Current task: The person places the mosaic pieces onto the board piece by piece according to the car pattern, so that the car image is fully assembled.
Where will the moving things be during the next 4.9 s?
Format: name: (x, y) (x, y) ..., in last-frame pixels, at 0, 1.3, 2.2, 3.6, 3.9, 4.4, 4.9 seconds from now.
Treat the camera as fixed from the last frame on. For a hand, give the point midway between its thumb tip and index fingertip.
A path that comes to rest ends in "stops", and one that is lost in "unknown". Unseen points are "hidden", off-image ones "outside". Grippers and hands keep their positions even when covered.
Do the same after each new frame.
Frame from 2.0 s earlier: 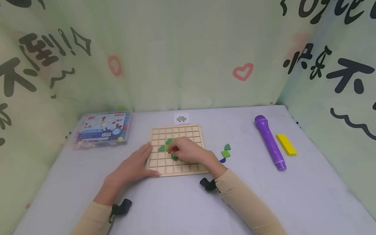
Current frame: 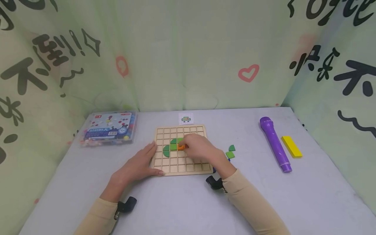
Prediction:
light green square tile: hidden (214, 155) (192, 156) (173, 154) stops
right hand: (188, 147) (219, 154) (196, 152) (194, 155) (208, 154) (220, 158) (222, 161)

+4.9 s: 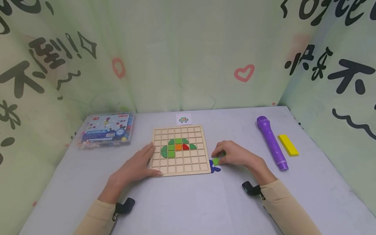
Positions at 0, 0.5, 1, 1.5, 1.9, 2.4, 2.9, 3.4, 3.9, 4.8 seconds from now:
light green square tile: (216, 161) (216, 157) (201, 152) (184, 152) (179, 153) stops
light green square tile: (228, 154) (228, 154) (228, 154) (228, 154) (228, 154) (228, 154) (228, 154) (228, 154) (226, 154) (207, 149)
right hand: (219, 161) (220, 157) (204, 151) (189, 150) (185, 151) (187, 154) (201, 150) (224, 150) (230, 153) (212, 147)

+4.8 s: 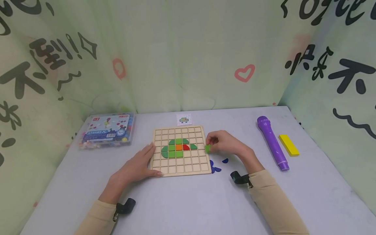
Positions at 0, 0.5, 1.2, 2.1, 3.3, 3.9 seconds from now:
light green square tile: (207, 149) (192, 152) (187, 154) stops
dark green quarter-circle tile: (230, 148) (230, 148) (230, 148) hidden (226, 147) (213, 147)
right hand: (213, 148) (197, 150) (193, 153) (215, 145) (230, 147) (218, 146)

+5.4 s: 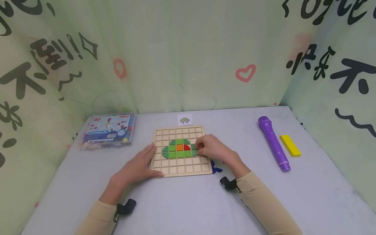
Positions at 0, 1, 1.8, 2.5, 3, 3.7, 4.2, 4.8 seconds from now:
blue semicircle tile: (213, 163) (213, 163) (213, 163) (214, 163) (215, 163) (203, 158) (187, 159) (187, 162)
right hand: (201, 151) (210, 154) (217, 163) (220, 163) (221, 161) (209, 158) (194, 158) (194, 161)

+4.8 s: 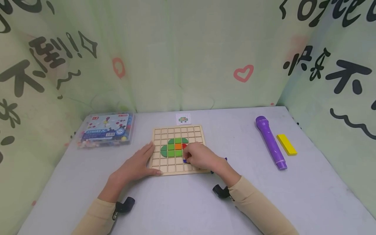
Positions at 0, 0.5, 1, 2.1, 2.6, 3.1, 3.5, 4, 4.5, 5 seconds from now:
blue semicircle tile: (212, 172) (212, 172) (212, 172) (212, 167) (211, 162) (204, 156) (193, 154) (186, 157) stops
right hand: (193, 159) (193, 159) (205, 159) (217, 165) (216, 163) (209, 157) (199, 154) (193, 156) (192, 156) (206, 153)

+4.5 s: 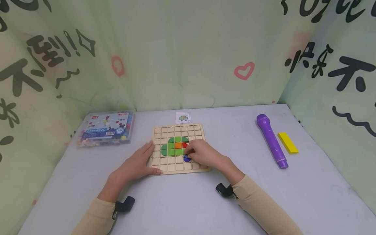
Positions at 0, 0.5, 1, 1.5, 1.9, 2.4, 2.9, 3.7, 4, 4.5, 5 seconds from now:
blue semicircle tile: (219, 167) (219, 167) (218, 166) (213, 166) (209, 165) (192, 158) (174, 159) (170, 162) stops
right hand: (192, 155) (206, 152) (224, 163) (221, 165) (216, 164) (199, 157) (181, 158) (178, 160) (182, 157) (197, 155) (223, 156)

